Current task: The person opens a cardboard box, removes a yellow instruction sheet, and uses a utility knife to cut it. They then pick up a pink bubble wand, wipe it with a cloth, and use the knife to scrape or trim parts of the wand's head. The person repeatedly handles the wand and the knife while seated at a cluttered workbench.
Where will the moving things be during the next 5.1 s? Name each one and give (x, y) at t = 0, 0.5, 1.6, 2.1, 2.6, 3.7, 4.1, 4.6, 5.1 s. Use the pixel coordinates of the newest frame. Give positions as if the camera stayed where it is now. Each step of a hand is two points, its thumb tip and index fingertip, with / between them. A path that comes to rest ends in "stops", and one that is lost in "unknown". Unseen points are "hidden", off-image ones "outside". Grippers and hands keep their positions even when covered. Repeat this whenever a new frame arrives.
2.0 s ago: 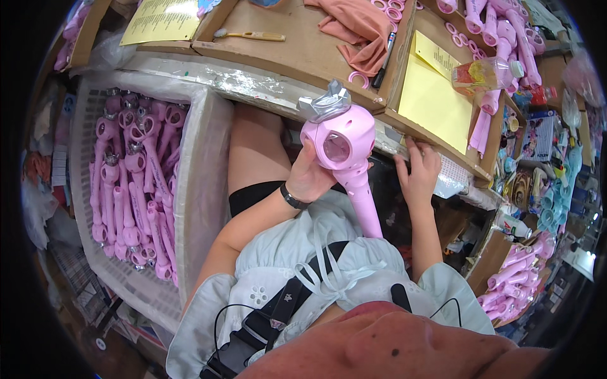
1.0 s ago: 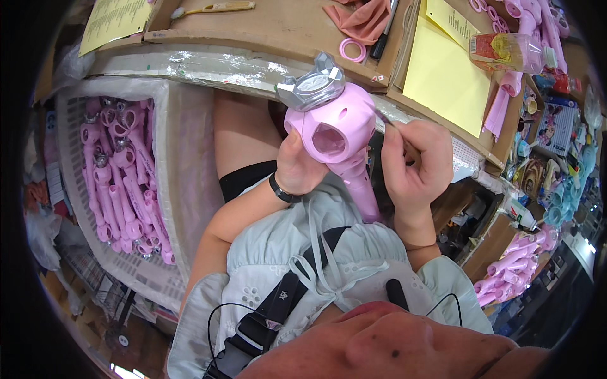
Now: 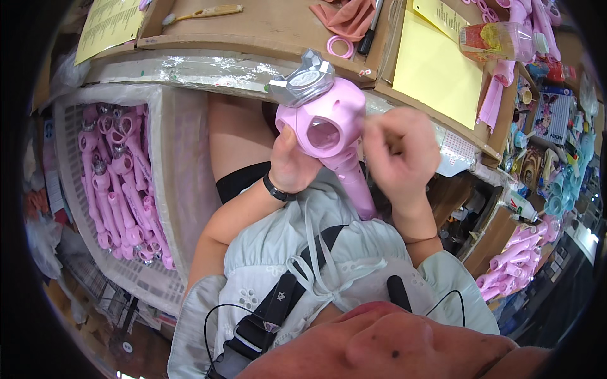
small knife with yellowish handle: (370, 121) (381, 103) (397, 111) (361, 125) (363, 123) (386, 103) (361, 122) (369, 116) (390, 104)
right hand: (372, 123)/(381, 123) (374, 117)/(382, 115) (390, 119)/(401, 119) (365, 121)/(374, 118) (367, 123)/(377, 120) (369, 116)/(380, 114) (368, 119)/(376, 119) (366, 117)/(378, 116) (387, 109)/(395, 109)

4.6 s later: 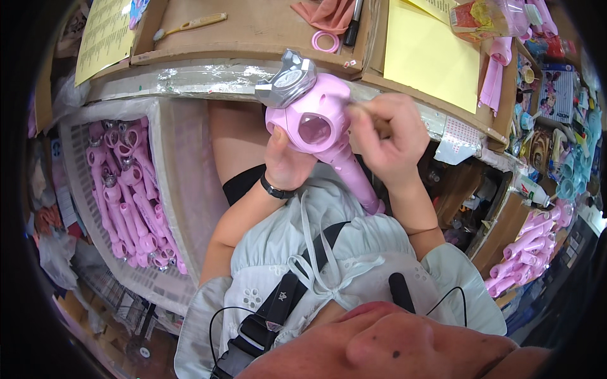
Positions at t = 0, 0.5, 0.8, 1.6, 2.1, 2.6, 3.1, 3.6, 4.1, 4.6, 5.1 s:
small knife with yellowish handle: (355, 107) (378, 93) (354, 114) (348, 114) (348, 114) (371, 90) (352, 111) (349, 119) (346, 119) (345, 115) (355, 117)
right hand: (355, 108)/(366, 106) (378, 98)/(386, 98) (351, 120)/(360, 118) (346, 114)/(356, 111) (348, 115)/(357, 112) (368, 96)/(377, 96) (352, 116)/(360, 112) (349, 110)/(359, 109) (358, 118)/(365, 118) (360, 112)/(369, 110) (359, 115)/(369, 112)

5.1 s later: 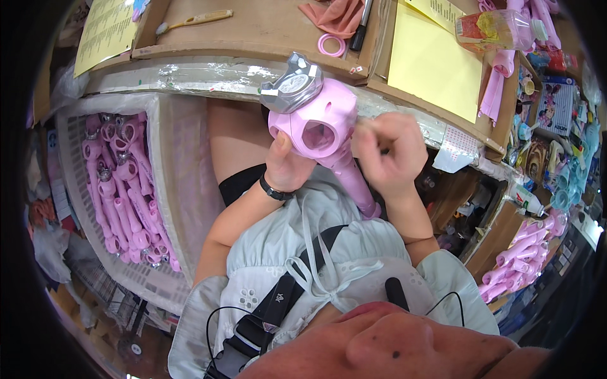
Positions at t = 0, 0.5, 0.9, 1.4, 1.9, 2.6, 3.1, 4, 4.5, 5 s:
pink bubble wand with silver crown: (334, 155) (333, 156) (333, 156) (332, 156) (332, 156) (331, 157) (328, 153) (332, 151) (324, 187) (308, 185)
small knife with yellowish handle: (359, 123) (361, 119) (364, 125) (363, 125) (388, 115) (368, 129) (408, 132) (458, 182) (411, 109) (418, 117)
right hand: (363, 121)/(373, 119) (357, 123)/(368, 120) (360, 122)/(368, 119) (357, 123)/(368, 119) (379, 119)/(385, 105) (361, 133)/(363, 115) (409, 138)/(413, 126) (465, 179)/(463, 177) (408, 117)/(412, 111) (320, 179)/(323, 126)

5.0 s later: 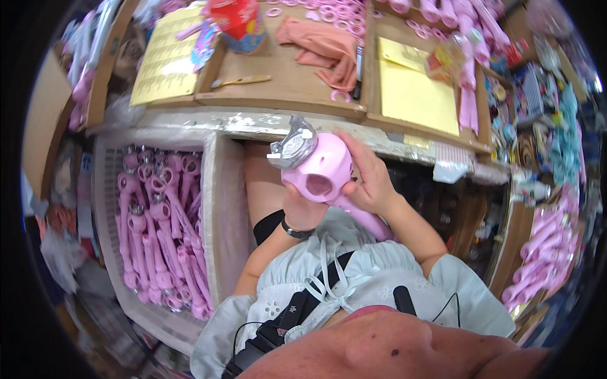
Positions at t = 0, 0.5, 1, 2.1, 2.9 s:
pink bubble wand with silver crown: (334, 189) (314, 149) (304, 145) (323, 137) (308, 157)
left hand: (281, 187)/(318, 144) (239, 143)/(291, 106) (242, 149)/(253, 115) (282, 152)/(279, 120) (278, 155)/(308, 128)
right hand: (342, 183)/(340, 146) (338, 206)/(344, 177) (331, 200)/(337, 173) (337, 205)/(335, 186) (449, 181)/(458, 176)

